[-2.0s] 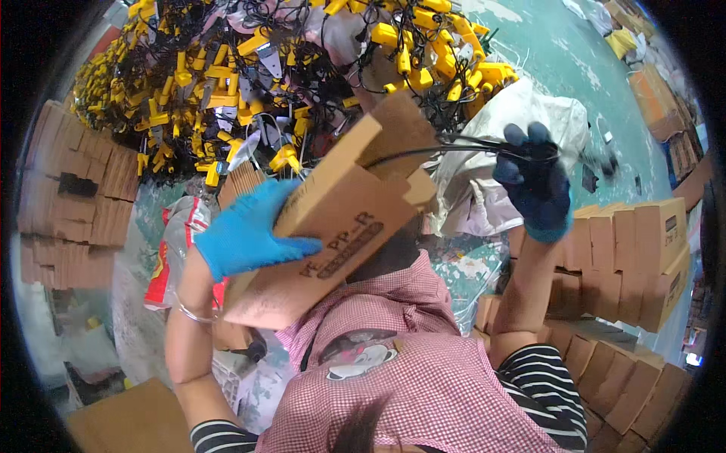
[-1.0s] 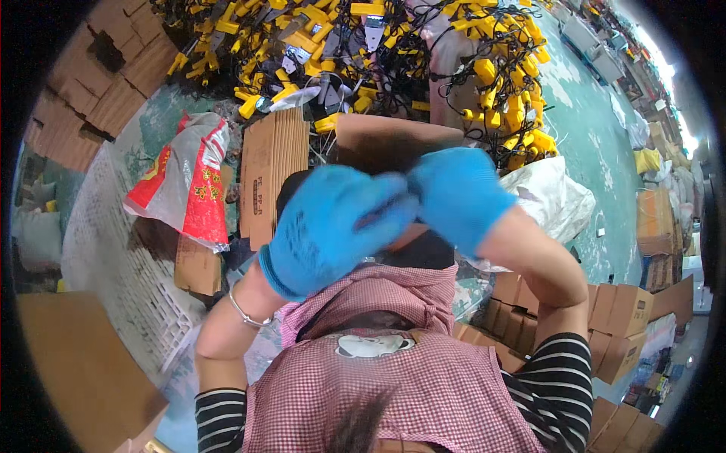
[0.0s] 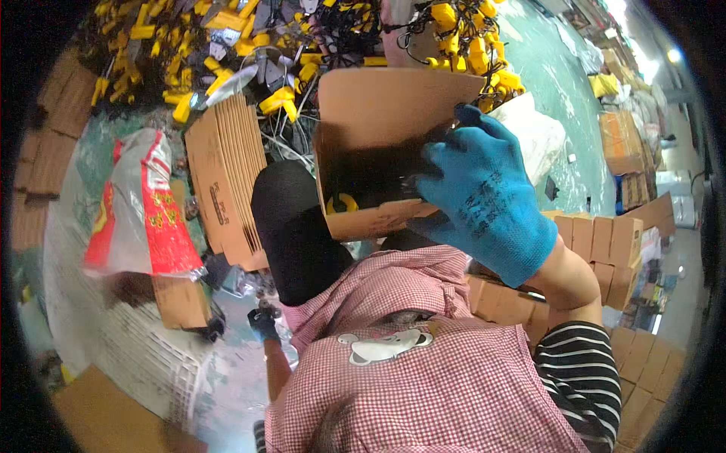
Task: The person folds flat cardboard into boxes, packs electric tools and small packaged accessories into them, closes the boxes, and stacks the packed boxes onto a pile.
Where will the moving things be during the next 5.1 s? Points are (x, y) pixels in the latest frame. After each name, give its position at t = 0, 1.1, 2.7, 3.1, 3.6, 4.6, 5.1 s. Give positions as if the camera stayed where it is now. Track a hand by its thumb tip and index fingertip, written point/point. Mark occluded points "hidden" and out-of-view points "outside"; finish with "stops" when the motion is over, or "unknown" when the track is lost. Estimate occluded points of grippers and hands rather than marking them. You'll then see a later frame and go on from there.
brown PE PP-R cardboard box: (386, 153) (370, 185) (373, 199) (387, 197) (385, 195) (652, 224) (664, 300)
left hand: (257, 308)/(254, 304) (342, 194)/(335, 155) (376, 197)/(378, 160) (417, 200)/(413, 173) (417, 207)/(416, 181) (544, 252)/(602, 198) (436, 155)/(455, 104)
right hand: (421, 218)/(426, 186) (466, 189)/(449, 151) (411, 248)/(438, 245) (426, 261)/(419, 255) (427, 264)/(417, 256) (628, 253)/(661, 248) (622, 304)/(638, 296)

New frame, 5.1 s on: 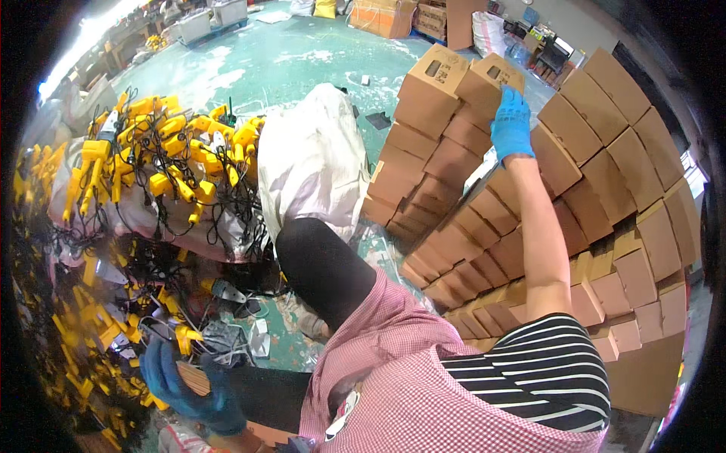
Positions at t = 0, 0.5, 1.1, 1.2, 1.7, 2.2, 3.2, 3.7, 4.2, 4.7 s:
brown PE PP-R cardboard box: (491, 86) (455, 126) stops
brown PE PP-R cardboard box: hidden (202, 389) (198, 421) (151, 378) (182, 410) (240, 394) (281, 400) outside (275, 436) (244, 431)
metal wire tool stand: hidden hidden hidden hidden hidden hidden hidden hidden (234, 337) (204, 338)
left hand: (201, 355)/(165, 342) (217, 393)/(203, 398) (249, 432)/(225, 430) (221, 432)/(197, 422) (162, 422)/(135, 424) (247, 423)/(211, 423) (312, 406)/(263, 399) unknown
right hand: (504, 110)/(504, 85) (519, 81)/(520, 59) (299, 186)/(278, 156) (230, 244)/(213, 209) (219, 407)/(184, 404) (237, 372)/(211, 340) (276, 384)/(248, 371) (281, 383)/(251, 394) (232, 317)/(232, 315) (226, 317)/(228, 313)

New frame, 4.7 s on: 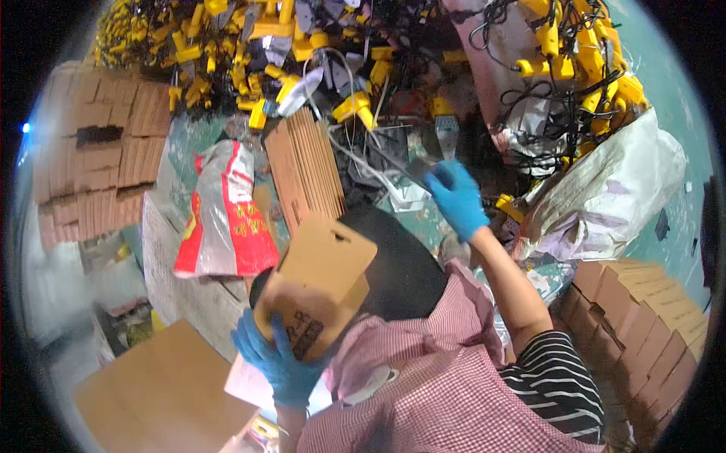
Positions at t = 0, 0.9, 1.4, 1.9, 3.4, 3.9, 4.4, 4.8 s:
brown PE PP-R cardboard box: (306, 306) (369, 294) (377, 274) (405, 319) (400, 311) (377, 320) (365, 323) (354, 345)
yellow corded pipe welding tool: hidden (539, 40) (595, 202) (484, 292) (366, 334) (348, 338) (330, 341) (332, 367)
small clear accessory bag: hidden hidden hidden hidden hidden (328, 286) (295, 286) (399, 373)
left hand: (332, 345)/(276, 314) (368, 330)/(344, 292) (382, 312)/(370, 264) (394, 354)/(393, 323) (365, 339)/(333, 289) (326, 281)/(319, 281) (295, 308)/(292, 305) (297, 356)/(288, 351)
right hand: (427, 177)/(432, 174) (521, 63)/(549, 50) (614, 256)/(637, 224) (546, 271)/(569, 246) (449, 344)/(448, 330) (454, 323)/(423, 307) (433, 352)/(441, 345) (460, 410)/(452, 394)

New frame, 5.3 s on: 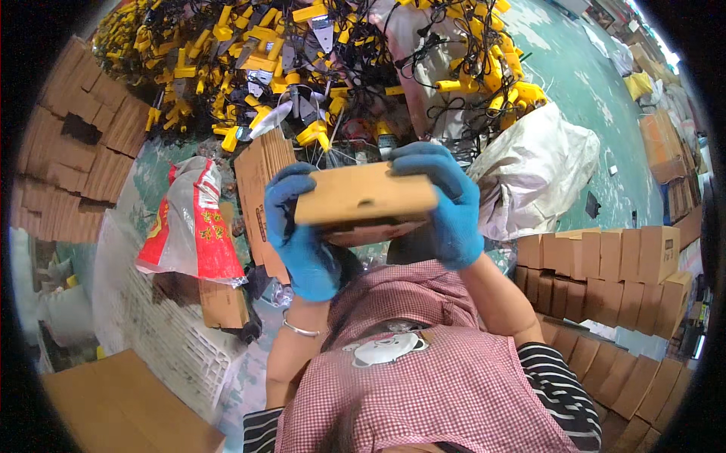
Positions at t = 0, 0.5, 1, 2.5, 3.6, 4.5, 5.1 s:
brown PE PP-R cardboard box: (365, 202) (335, 211) (334, 202) (383, 236) (682, 249) (676, 245) (676, 245)
brown PE PP-R cardboard box: hidden hidden hidden hidden hidden (259, 199) (286, 174)
left hand: (311, 210)/(301, 179) (307, 239)/(300, 213) (318, 247)/(315, 233) (360, 240)/(366, 209) (314, 160)/(293, 128) (288, 236)/(274, 216) (239, 160)/(196, 110)
right hand: (419, 195)/(401, 159) (386, 228)/(358, 195) (391, 223)/(366, 189) (395, 251)/(391, 247) (666, 272)/(682, 262) (569, 227)/(582, 202) (358, 201)/(328, 161)

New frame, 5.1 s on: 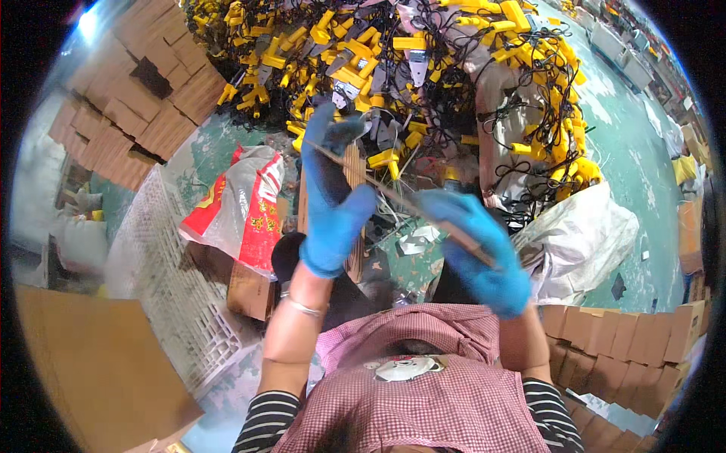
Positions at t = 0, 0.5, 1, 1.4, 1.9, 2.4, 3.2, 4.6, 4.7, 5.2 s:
brown PE PP-R cardboard box: (399, 202) (425, 247) (435, 275) (424, 290) (308, 266) (345, 310) (360, 258) (340, 268) (345, 260) (417, 245)
yellow corded pipe welding tool: (385, 160) (385, 160) (385, 160) (385, 160) (385, 160) (385, 160) (385, 160) (386, 183) (394, 200) (492, 233)
metal wire tool stand: hidden hidden hidden hidden hidden hidden hidden (378, 166) (378, 185) (482, 200)
dark gray metal stand: hidden hidden (414, 200) (414, 200) (414, 200) (393, 199) (502, 212) hidden hidden hidden
left hand: (369, 176)/(322, 111) (405, 262)/(394, 220) (430, 294)/(421, 254) (416, 323)/(426, 276) (151, 267)/(164, 247) (327, 351)/(294, 292) (356, 294)/(350, 248) (333, 305)/(317, 281) (338, 301)/(322, 272) (406, 286)/(412, 233)
right hand: (449, 241)/(436, 201) (441, 236)/(458, 200) (462, 270)/(456, 245) (444, 286)/(443, 251) (448, 284)/(428, 263) (394, 191)/(393, 189) (517, 229)/(524, 223) (400, 226)/(401, 224) (411, 229)/(410, 228) (509, 204)/(509, 204)

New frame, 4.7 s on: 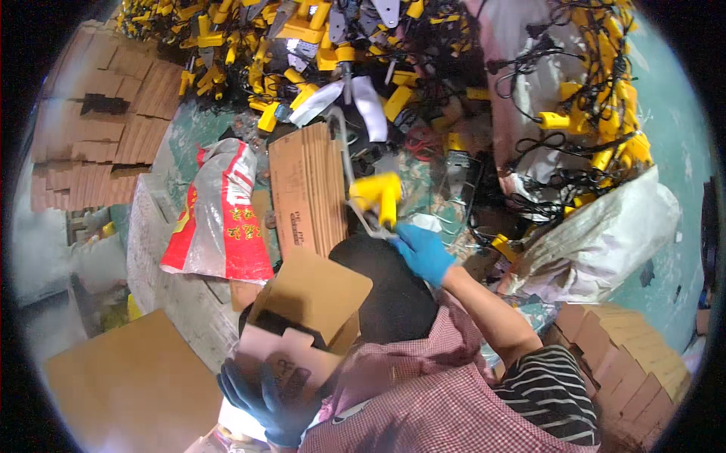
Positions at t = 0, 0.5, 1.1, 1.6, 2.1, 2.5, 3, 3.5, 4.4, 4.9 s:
brown PE PP-R cardboard box: (297, 331) (371, 327) (361, 341) (344, 342) (341, 338) (379, 360) (419, 329) (474, 341) (360, 372) (391, 317)
yellow corded pipe welding tool: (377, 190) (500, 259) (450, 195) (466, 193) (551, 325) (478, 362) (499, 389) (525, 422) hidden hidden
metal wire tool stand: (349, 181) (487, 216) hidden hidden hidden hidden hidden hidden hidden hidden
left hand: (295, 375)/(267, 363) (366, 361)/(357, 329) (358, 377)/(351, 346) (357, 377)/(327, 346) (347, 372)/(331, 343) (381, 387)/(389, 363) (412, 315)/(401, 268) (425, 370)/(451, 287) (396, 440)/outside (372, 402)/(370, 388)
right hand: (397, 236)/(398, 231) (528, 226)/(528, 217) (513, 146)/(506, 132) (493, 187)/(485, 176) (623, 296)/(599, 309) (533, 307)/(523, 294) (547, 300)/(542, 295) (631, 397)/(646, 368) (425, 386)/(429, 377) (453, 376)/(433, 356)

